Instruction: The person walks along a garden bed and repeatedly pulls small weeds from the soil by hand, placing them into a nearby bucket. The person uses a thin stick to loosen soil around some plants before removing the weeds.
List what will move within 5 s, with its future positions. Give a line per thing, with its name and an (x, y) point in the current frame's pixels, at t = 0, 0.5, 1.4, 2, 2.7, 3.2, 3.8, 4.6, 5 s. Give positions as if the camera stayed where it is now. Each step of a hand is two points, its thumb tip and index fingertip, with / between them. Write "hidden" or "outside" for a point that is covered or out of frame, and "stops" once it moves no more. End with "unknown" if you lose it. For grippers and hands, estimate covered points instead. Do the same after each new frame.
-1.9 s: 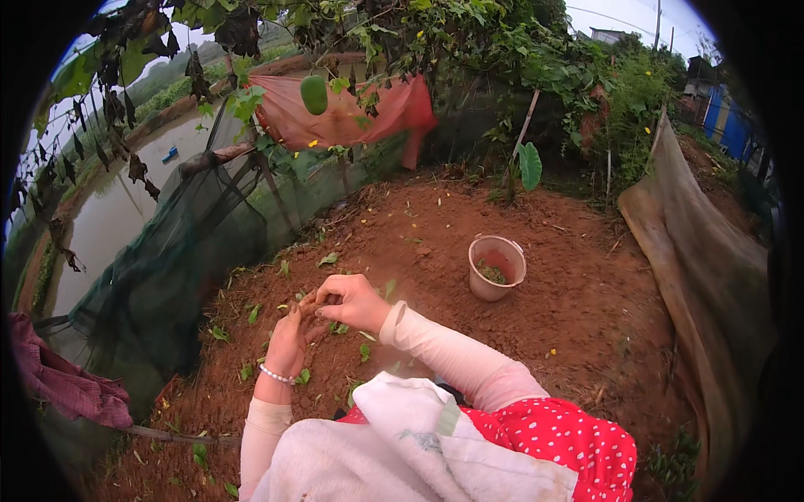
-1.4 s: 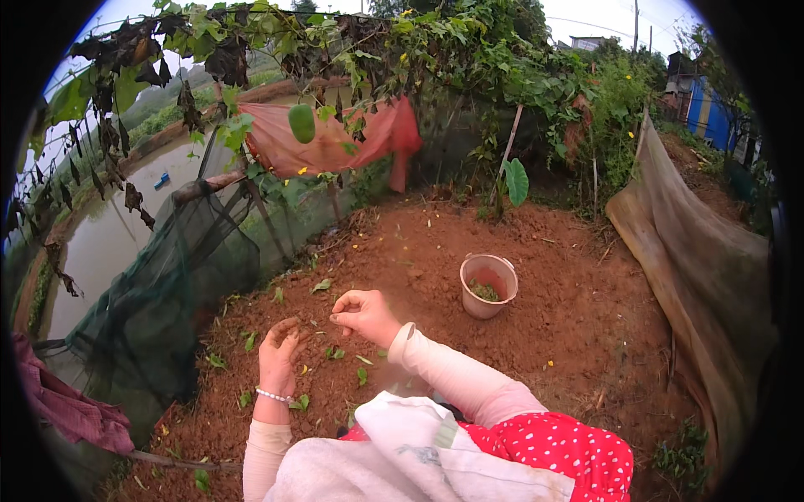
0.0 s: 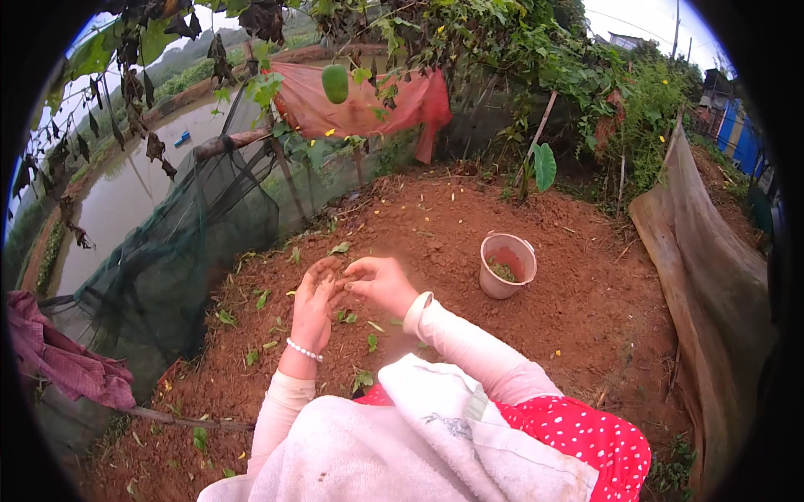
left hand: (330, 275)/(332, 261) (270, 279)/(289, 268) (279, 286)/(311, 271) (277, 286)/(319, 278) (313, 298)/(293, 266) (319, 301)/(314, 280) (287, 288)/(316, 282) (294, 290)/(306, 274) (305, 290)/(314, 278)
right hand: (350, 286)/(346, 274) (352, 267)/(345, 257) (333, 286)/(327, 278) (309, 295)/(297, 287) (322, 299)/(307, 292) (330, 300)/(326, 293) (328, 288)/(322, 282) (336, 301)/(325, 292) (345, 305)/(342, 298)

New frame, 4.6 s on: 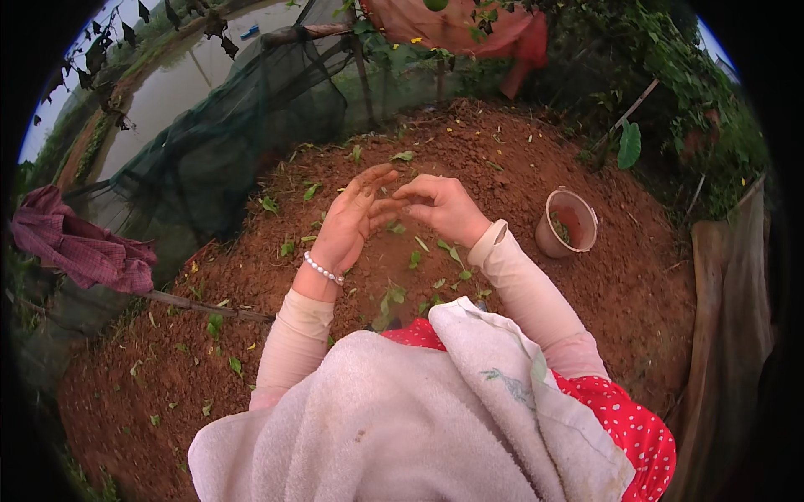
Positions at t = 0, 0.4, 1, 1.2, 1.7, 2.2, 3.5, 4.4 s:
left hand: (368, 184)/(385, 169) (380, 187)/(392, 176) (368, 203)/(371, 196) (386, 207)/(389, 202) (344, 221)/(345, 217) (284, 262)/(277, 252) (301, 260)/(298, 252) (306, 263)/(302, 256)
right hand: (410, 207)/(400, 195) (418, 215)/(417, 207) (432, 190)/(424, 181) (402, 210)/(404, 199) (427, 214)/(422, 206) (469, 247)/(452, 234) (514, 336)/(464, 331) (578, 427)/(556, 398)

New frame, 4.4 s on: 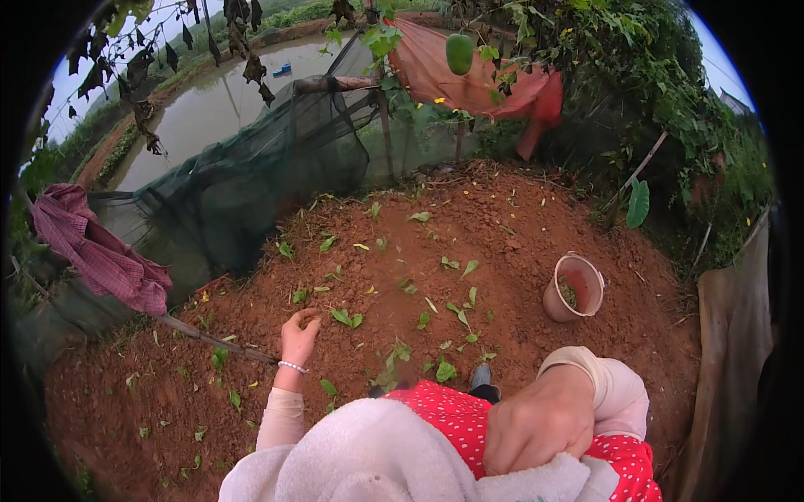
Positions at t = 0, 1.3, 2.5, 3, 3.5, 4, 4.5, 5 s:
right hand: (552, 480)/(538, 457) outside/(512, 497) outside/(531, 494) outside outside outside outside outside

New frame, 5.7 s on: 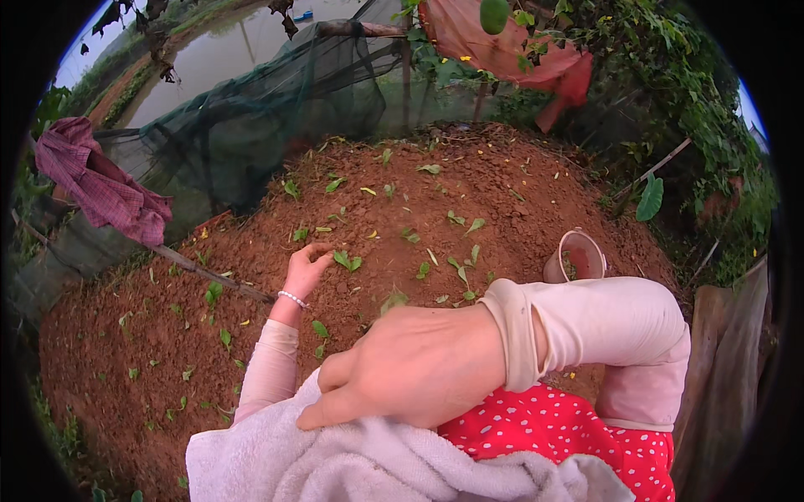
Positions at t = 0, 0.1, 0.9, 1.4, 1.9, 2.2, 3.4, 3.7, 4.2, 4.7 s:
left hand: (329, 255)/(329, 248) (327, 261)/(327, 255) (324, 263)/(324, 257) (325, 267)/(325, 261) (335, 266)/(334, 260) (329, 265)/(329, 260) (334, 290)/(333, 285) (355, 290)/(355, 285) (373, 321)/(373, 317) (381, 336)/(380, 335)
right hand: (397, 410)/(337, 409) (409, 411)/(361, 407) (507, 493)/(470, 484) (519, 499)/(505, 479) (422, 453)/(404, 419) (563, 479)/(540, 463) (505, 325)/(474, 347) (490, 229)/(475, 224) (438, 308)/(431, 307) (433, 325)/(428, 324)

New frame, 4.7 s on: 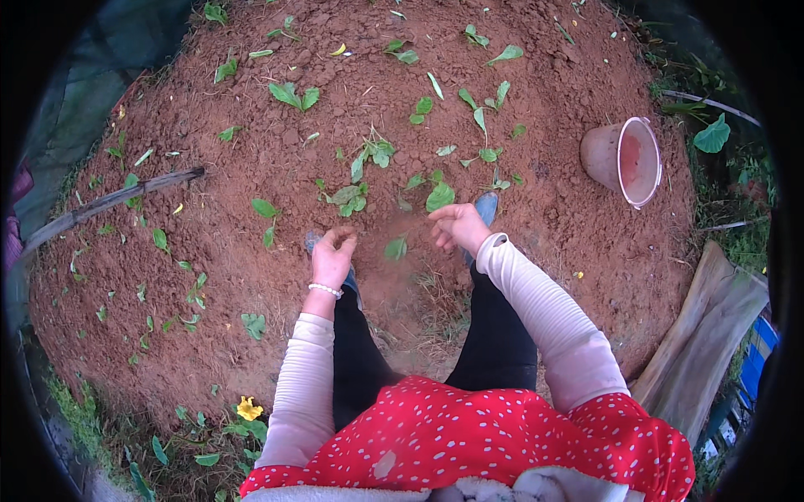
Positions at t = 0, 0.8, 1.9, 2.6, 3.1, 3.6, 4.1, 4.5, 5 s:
thin pale stick: hidden hidden (411, 242) (453, 178) (465, 173) (451, 181) (419, 177) (417, 179) (390, 123)
small green seedling: (396, 248) (396, 248) (396, 248) (396, 248) (402, 245) (406, 241) (374, 258) (376, 248) (370, 242)
left hand: (351, 237)/(349, 231) (385, 246)/(380, 240) (404, 229)/(403, 235) (380, 227)/(382, 234) (412, 257)/(410, 244) (409, 241)/(400, 237) (374, 240)/(352, 227) (370, 226)/(362, 218) (369, 222)/(368, 218)
right hand: (439, 225)/(430, 220) (394, 210)/(407, 199) (417, 251)/(422, 252) (470, 212)/(471, 214) (480, 211)/(479, 210) (468, 216)/(468, 216) (441, 209)/(439, 210) (434, 201)/(433, 195) (398, 153)/(405, 146)

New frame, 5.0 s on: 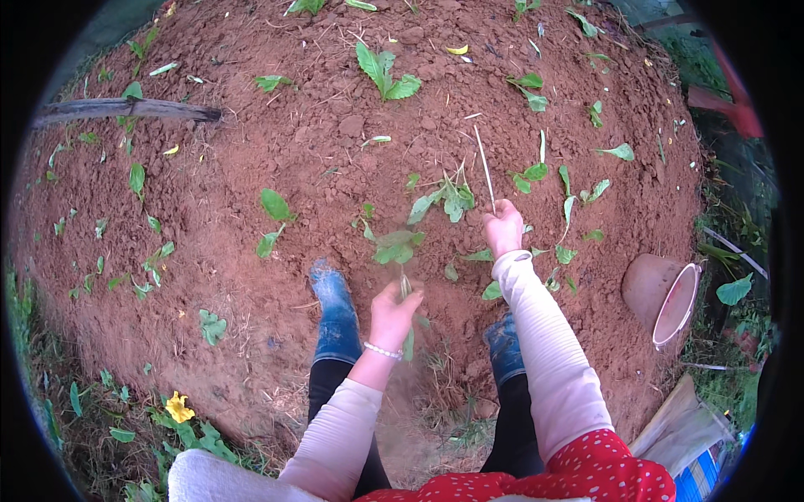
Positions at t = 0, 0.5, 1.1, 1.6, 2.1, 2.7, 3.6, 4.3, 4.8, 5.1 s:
thin pale stick: (485, 169) (457, 153) (459, 170) (481, 192) (465, 265) (530, 346) (629, 413) (658, 399) (690, 376) (688, 417)
bunch of leafy seedlings with roots: (448, 197) (432, 201) (442, 216) (454, 230) (460, 316) (485, 442) outside outside (149, 480) (115, 451)
small green seedling: (407, 316) (403, 319) (405, 320) (403, 317) (435, 318) hidden hidden hidden hidden hidden
left hand: (419, 293)/(418, 287) (416, 301)/(414, 291) (417, 301)/(415, 289) (415, 287)/(410, 279) (445, 307)/(449, 288) (509, 415)/(509, 386) unknown
right hand: (479, 212)/(488, 205) (438, 184)/(463, 186) (446, 202)/(461, 206) (460, 238)/(464, 236) (458, 328)/(462, 317) (488, 432)/(494, 409) (595, 444)/(596, 438) (622, 430)/(622, 424) (643, 427)/(644, 416) (626, 469)/(631, 456)

